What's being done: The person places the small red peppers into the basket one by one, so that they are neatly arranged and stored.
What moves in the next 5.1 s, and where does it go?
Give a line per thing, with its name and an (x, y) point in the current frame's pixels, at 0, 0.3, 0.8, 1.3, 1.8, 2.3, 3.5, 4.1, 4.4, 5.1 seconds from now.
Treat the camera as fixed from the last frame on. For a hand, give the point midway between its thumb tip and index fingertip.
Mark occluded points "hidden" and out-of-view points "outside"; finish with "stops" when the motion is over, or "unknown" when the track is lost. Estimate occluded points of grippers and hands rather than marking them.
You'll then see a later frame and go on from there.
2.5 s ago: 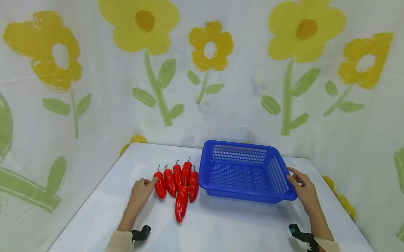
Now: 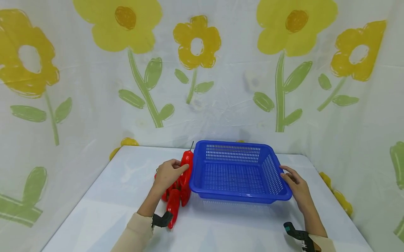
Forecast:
small red pepper: (187, 167) (192, 165) (201, 163) (213, 162) (224, 161) (237, 162) (257, 163) (259, 172) (257, 174) (258, 176)
left hand: (183, 166) (189, 164) (197, 161) (210, 161) (221, 161) (234, 161) (255, 163) (258, 171) (256, 173) (253, 170)

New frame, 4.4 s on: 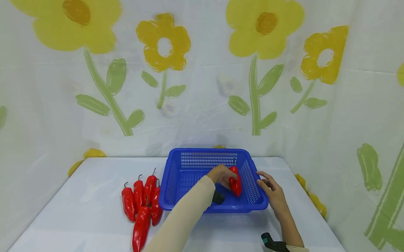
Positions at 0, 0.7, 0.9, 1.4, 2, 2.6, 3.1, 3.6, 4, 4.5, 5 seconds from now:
left hand: (234, 180) (231, 177) (227, 176) (216, 165) (191, 159) (151, 167) (125, 182) (119, 197) (120, 199) (120, 200) (120, 194)

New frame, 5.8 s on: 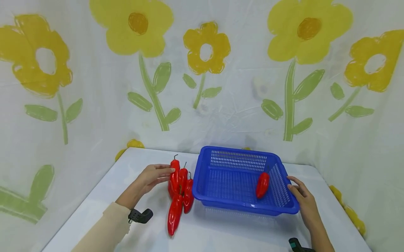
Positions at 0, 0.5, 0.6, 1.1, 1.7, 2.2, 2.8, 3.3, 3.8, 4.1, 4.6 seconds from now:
small red pepper: (175, 176) (190, 168) (193, 169) (205, 165) (222, 167) (232, 164) (244, 166) (246, 173) (248, 178) (252, 182) (253, 184)
left hand: (170, 169) (185, 162) (188, 162) (203, 159) (220, 160) (230, 158) (242, 160) (244, 167) (246, 173) (251, 176) (250, 177)

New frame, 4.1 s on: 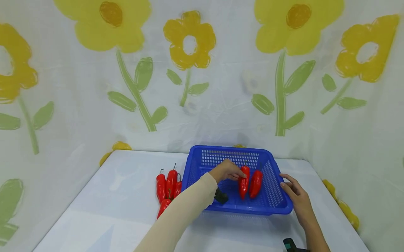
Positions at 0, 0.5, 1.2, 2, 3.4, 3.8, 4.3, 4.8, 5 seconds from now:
small red pepper: (164, 207) (164, 207) (164, 207) (164, 207) (164, 207) (164, 207) (164, 207) (161, 222) (160, 223)
left hand: (243, 175) (242, 177) (245, 169) (230, 158) (167, 171) (156, 186) (157, 203) (159, 210) (160, 213)

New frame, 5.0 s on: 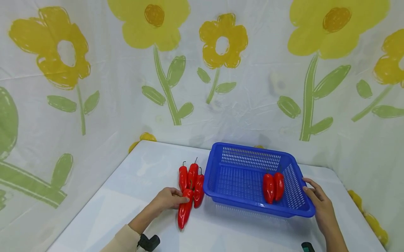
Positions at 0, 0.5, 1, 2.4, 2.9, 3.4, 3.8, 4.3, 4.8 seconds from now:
small red pepper: (185, 209) (184, 208) (182, 200) (206, 169) (217, 165) (225, 162) (234, 160) (241, 163) (249, 167)
left hand: (183, 201) (182, 202) (180, 193) (201, 163) (212, 158) (221, 155) (230, 154) (239, 158) (247, 163)

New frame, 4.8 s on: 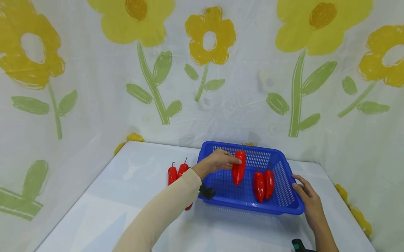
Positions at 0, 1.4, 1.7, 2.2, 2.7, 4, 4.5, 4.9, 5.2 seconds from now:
small red pepper: (239, 167) (245, 176) (248, 179) (248, 181) stops
left hand: (238, 162) (243, 171) (247, 174) (247, 176) (247, 177) (245, 166) (231, 153) (209, 148) (194, 151)

